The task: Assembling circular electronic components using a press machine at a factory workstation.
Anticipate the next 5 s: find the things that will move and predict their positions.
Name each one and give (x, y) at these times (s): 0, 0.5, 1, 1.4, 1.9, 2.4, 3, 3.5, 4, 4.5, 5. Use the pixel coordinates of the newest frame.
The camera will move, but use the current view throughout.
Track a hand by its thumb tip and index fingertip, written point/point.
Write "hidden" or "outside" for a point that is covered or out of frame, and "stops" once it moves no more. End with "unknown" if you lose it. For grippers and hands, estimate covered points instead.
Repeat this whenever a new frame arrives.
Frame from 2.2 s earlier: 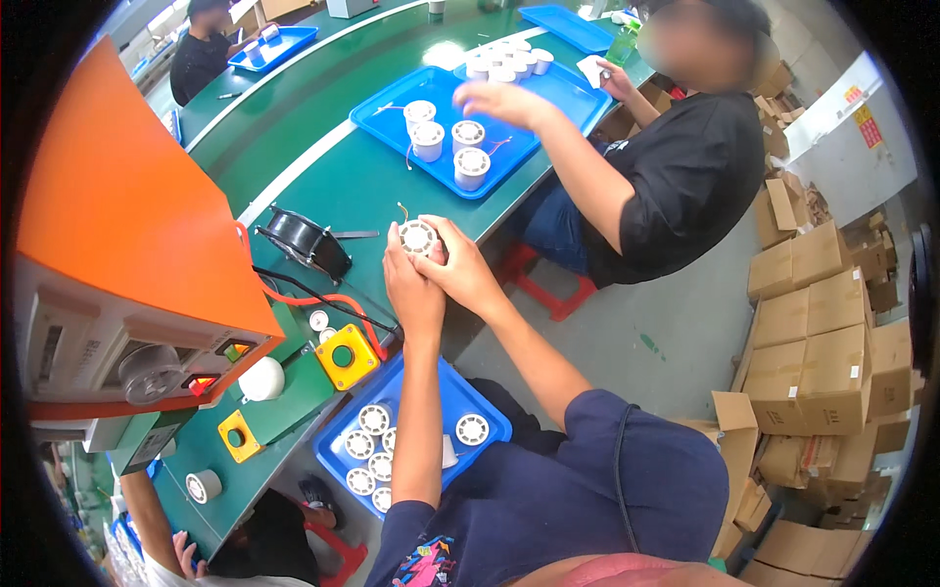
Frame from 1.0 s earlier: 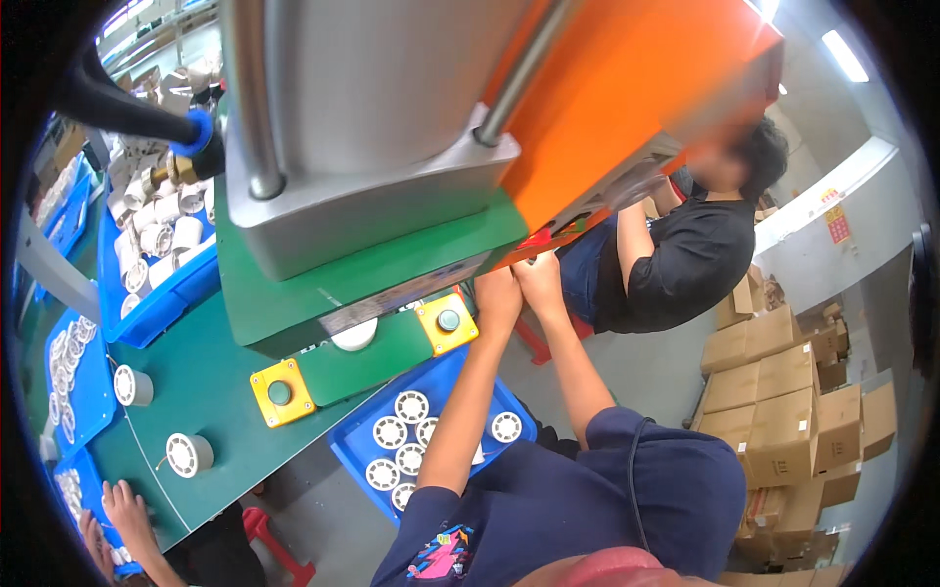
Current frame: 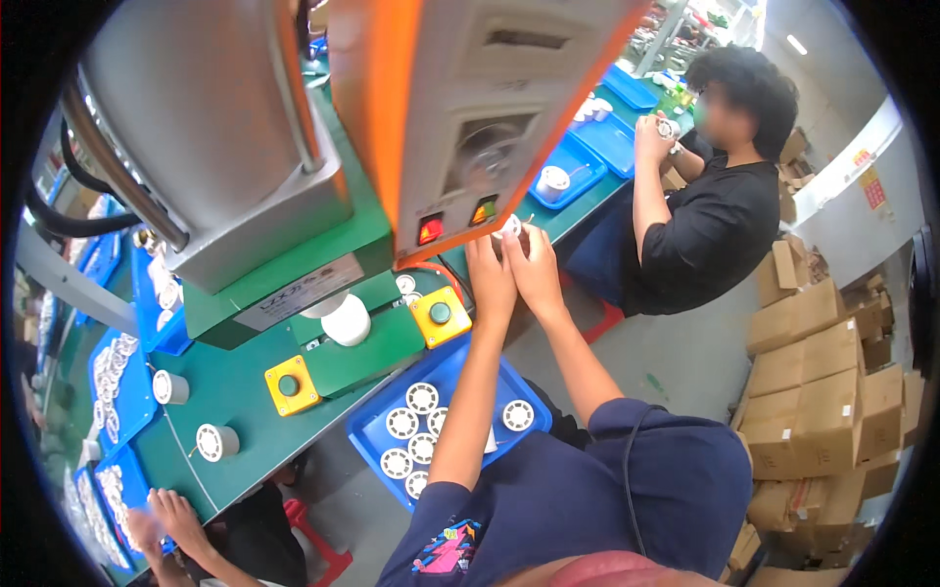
white round component with wire: (508, 227) (496, 229) (513, 252) (469, 327) (333, 312) (332, 323) (337, 330) (371, 306) stops
left hand: (509, 238)/(491, 216) (493, 238)/(469, 220) (527, 261)/(490, 235) (489, 330)/(434, 303) (340, 304)/(301, 285) (347, 307)/(306, 293) (329, 309)/(297, 291) (249, 383)/(235, 369) (255, 388)/(243, 371) (238, 398)/(249, 376) (238, 400)/(255, 379)
right hand: (505, 236)/(514, 228) (495, 250)/(489, 217) (510, 266)/(511, 240) (464, 343)/(459, 303) (336, 320)/(335, 279) (341, 333)/(335, 289) (369, 333)/(369, 326) (417, 343)/(418, 321) (413, 321)/(417, 311) (429, 310)/(430, 304) (438, 303)/(435, 301)

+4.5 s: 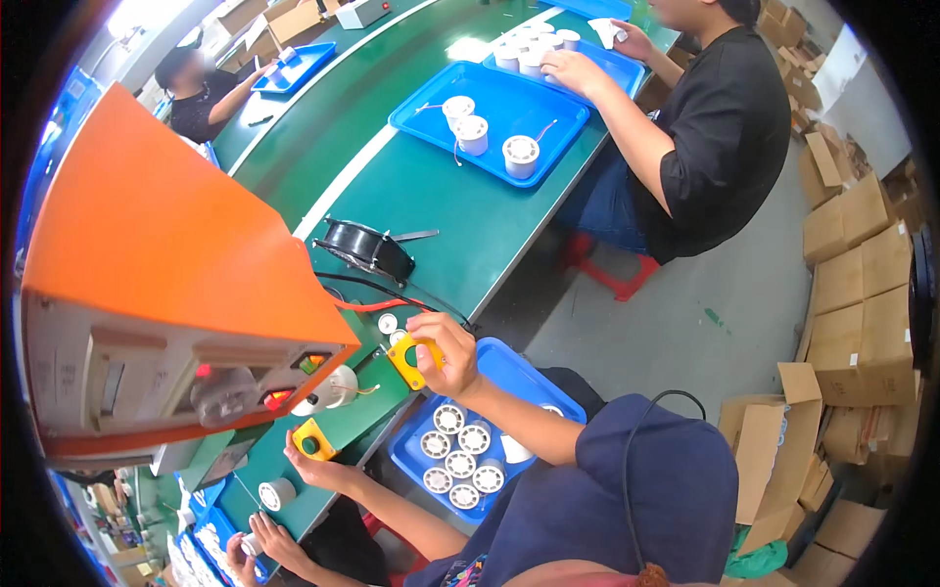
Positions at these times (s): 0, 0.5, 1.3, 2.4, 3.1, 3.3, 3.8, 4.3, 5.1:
white round component with wire: (335, 386) (335, 386) (317, 385) (499, 154) (500, 159) stops
white round component with wire: (552, 412) (552, 412) (552, 412) (552, 412) (552, 412) (545, 407) (558, 500) (565, 509) (461, 435)
left hand: (283, 454)/(291, 429) (284, 455)/(296, 430) (291, 440)/(293, 418) (296, 447)/(289, 430) (488, 454)/(484, 446) (539, 446)/(503, 418) (584, 514)/(570, 503) (586, 513)/(578, 506) (511, 423)/(442, 410)
right hand: (417, 345)/(418, 337) (425, 334)/(424, 329) (328, 406)/(324, 345) (481, 166)/(509, 135) (557, 418)/(534, 386) (555, 425)/(543, 389) (541, 507)/(545, 496) (543, 511)/(560, 499) (478, 458)/(442, 419)

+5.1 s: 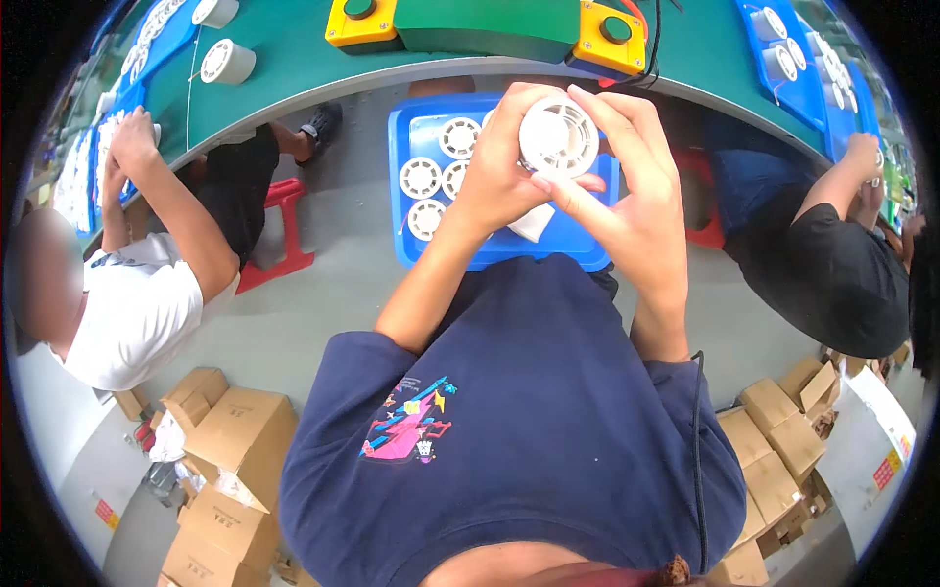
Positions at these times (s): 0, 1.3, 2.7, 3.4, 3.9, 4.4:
white round component with wire: (558, 138) (544, 136) (539, 142) (524, 112) outside outside
left hand: (596, 188)/(563, 97) (571, 173)/(533, 100) (559, 165)/(519, 105) (562, 140)/(509, 70) outside outside
right hand: (551, 179)/(577, 98) (536, 166)/(569, 106) (521, 168)/(560, 118) (516, 147)/(548, 79) outside outside

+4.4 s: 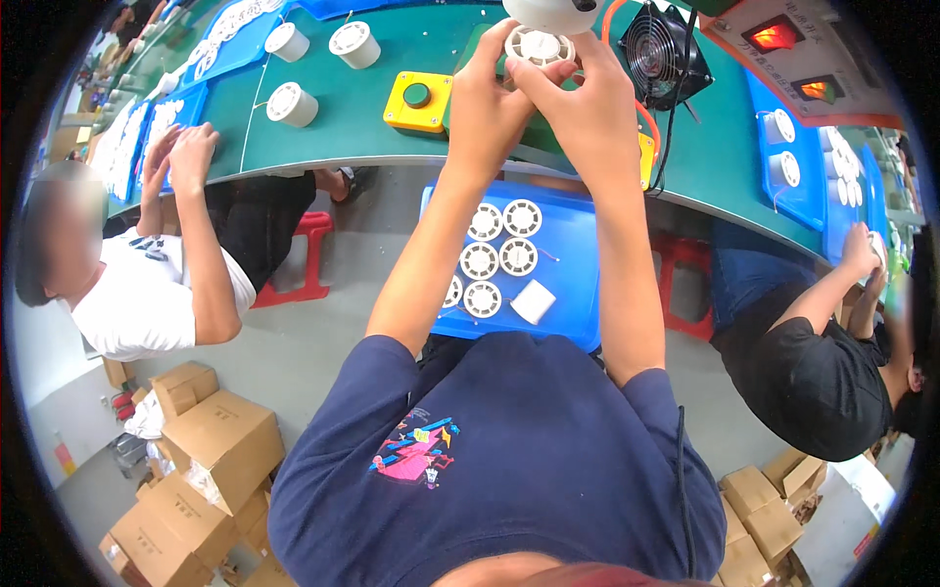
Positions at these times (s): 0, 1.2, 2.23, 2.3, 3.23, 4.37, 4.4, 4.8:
white round component with wire: (539, 50) (541, 59) (533, 58) (533, 58) (533, 55) (793, 172) stops
left hand: (572, 76)/(527, 24) (420, 76)/(412, 56) (415, 97)/(401, 78) (413, 103)/(397, 83) (498, 105)/(489, 98) (340, 104)/(283, 118) (339, 102)/(279, 119) (330, 93)/(269, 104)
right hand: (516, 68)/(548, 30) (527, 78)/(571, 51) (625, 149)/(630, 142) (622, 147)/(629, 138) (514, 78)/(548, 44) (778, 167)/(801, 194) (777, 170)/(801, 195) (625, 214)/(640, 195)

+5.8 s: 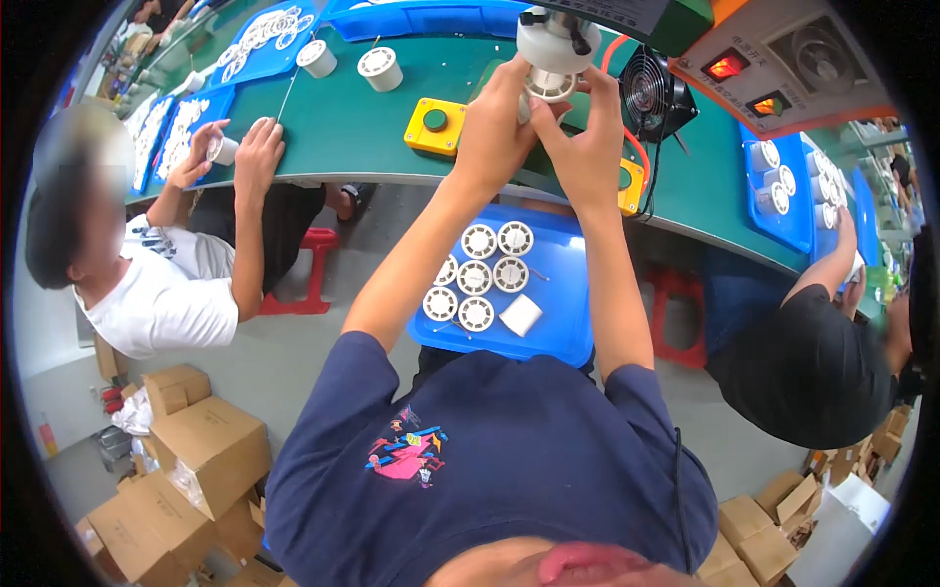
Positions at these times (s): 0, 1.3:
left hand: (558, 109)/(539, 56) (431, 115)/(416, 87)
right hand: (536, 105)/(574, 66) (615, 185)/(622, 181)

